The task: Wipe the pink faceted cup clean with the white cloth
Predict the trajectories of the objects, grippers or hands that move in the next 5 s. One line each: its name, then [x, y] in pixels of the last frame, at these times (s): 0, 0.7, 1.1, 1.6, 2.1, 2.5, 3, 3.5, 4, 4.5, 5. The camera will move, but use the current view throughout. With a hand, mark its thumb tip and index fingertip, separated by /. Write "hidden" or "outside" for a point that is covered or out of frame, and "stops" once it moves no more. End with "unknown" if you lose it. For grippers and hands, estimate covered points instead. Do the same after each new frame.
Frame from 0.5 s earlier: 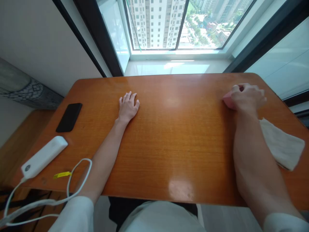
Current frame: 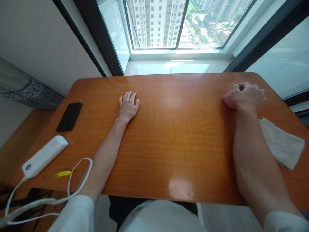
pink faceted cup: [232, 99] [204, 96] [169, 104] [144, 129] [145, 128] [150, 127] stops
white cloth: [282, 144] [282, 144] [282, 144] [282, 144] [282, 144] [282, 144] [282, 144] [283, 140] [213, 120] [195, 127] [193, 132]
right hand: [237, 88]/[238, 86] [204, 86]/[204, 84] [163, 100]/[162, 96] [135, 128]/[133, 124] [135, 128]/[131, 122] [236, 70]/[232, 62] outside/[292, 91] [296, 107]/[283, 93] [187, 92]/[184, 97] [166, 111]/[164, 115] [209, 79]/[206, 85]

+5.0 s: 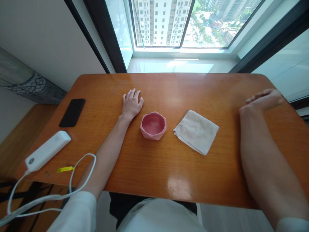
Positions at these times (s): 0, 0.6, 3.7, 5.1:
pink faceted cup: [154, 126] [154, 126] hidden [156, 118]
white cloth: [196, 132] [196, 132] [152, 123] [150, 127]
left hand: [141, 98]/[139, 92] [142, 98]/[140, 91] [118, 224]/[119, 223] [142, 97]/[146, 104]
right hand: [218, 78]/[215, 85] [230, 85]/[231, 95] [141, 141]/[142, 121] [145, 131]/[157, 137]

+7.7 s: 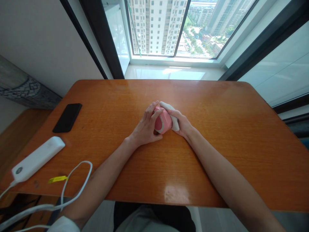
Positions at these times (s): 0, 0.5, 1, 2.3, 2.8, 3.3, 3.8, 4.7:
pink faceted cup: [162, 121] [162, 119] [162, 119] [158, 119] [153, 120] [152, 121] [154, 123] [159, 120]
white cloth: [172, 116] [176, 119] [175, 120] [171, 119] [162, 120] [161, 121] [164, 121] [170, 116]
left hand: [160, 132]/[164, 109] [157, 133]/[159, 107] [164, 135]/[156, 101] [161, 132]/[154, 101] [152, 117]/[155, 109] [147, 115]/[154, 104] [150, 127]/[152, 101] [162, 144]/[154, 104]
right hand: [167, 109]/[160, 107] [172, 113]/[167, 112] [169, 122]/[167, 121] [162, 121]/[164, 122] [159, 124]/[162, 130] [155, 124]/[154, 127] [158, 122]/[156, 122] [161, 118]/[163, 121]

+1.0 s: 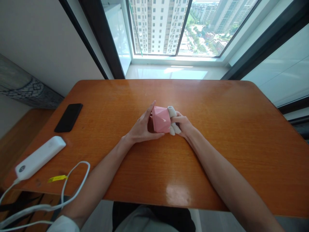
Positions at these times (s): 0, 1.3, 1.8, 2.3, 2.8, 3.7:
pink faceted cup: [161, 120] [157, 119] [152, 120] [151, 122] [153, 124] [158, 120]
white cloth: [174, 121] [170, 120] [161, 120] [161, 121] [163, 121] [169, 117]
left hand: [163, 136]/[155, 102] [160, 133]/[153, 101] [151, 118]/[154, 109] [145, 116]/[154, 105] [149, 128]/[151, 102] [161, 145]/[153, 105]
right hand: [168, 122]/[166, 121] [161, 122]/[163, 122] [158, 125]/[161, 130] [154, 125]/[153, 127] [157, 123]/[156, 123] [160, 119]/[162, 121]

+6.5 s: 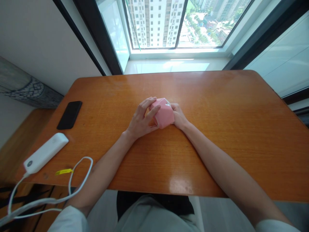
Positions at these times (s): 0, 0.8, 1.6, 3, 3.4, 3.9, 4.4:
pink faceted cup: [163, 113] [163, 115] [161, 115] [155, 113] [160, 113] [150, 114] [150, 113]
white cloth: [169, 104] hidden [170, 111] [166, 109] [169, 121] [160, 113] [157, 115]
left hand: [163, 126]/[159, 107] [162, 126]/[159, 105] [162, 131]/[155, 98] [154, 131]/[149, 95] [162, 127]/[157, 101] [150, 116]/[153, 103] [143, 112]/[152, 100]
right hand: [161, 112]/[164, 115] [162, 113]/[165, 116] [158, 113]/[167, 117] [159, 111]/[159, 117] [157, 110]/[159, 112] [156, 113]/[158, 120] [154, 113]/[153, 118]

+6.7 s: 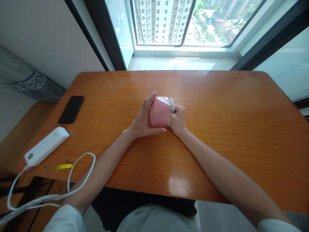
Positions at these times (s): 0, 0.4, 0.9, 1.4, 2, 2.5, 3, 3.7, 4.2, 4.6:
white cloth: [171, 106] [172, 123] [172, 107] [171, 108] [173, 123] [167, 112] [171, 121] [170, 108] stops
left hand: [163, 134]/[155, 94] [166, 133]/[162, 103] [159, 131]/[154, 94] [161, 126]/[156, 96] [167, 138]/[163, 103] [149, 113]/[156, 95] [166, 132]/[160, 100] [162, 134]/[155, 95] [162, 126]/[161, 103] [162, 130]/[157, 96]
right hand: [161, 108]/[166, 116] [159, 107]/[161, 113] [161, 107]/[166, 115] [160, 111]/[167, 119] [160, 106]/[157, 109] [161, 113]/[164, 121] [161, 106]/[160, 108] [159, 107]/[165, 115] [160, 106]/[166, 112] [157, 108]/[165, 115]

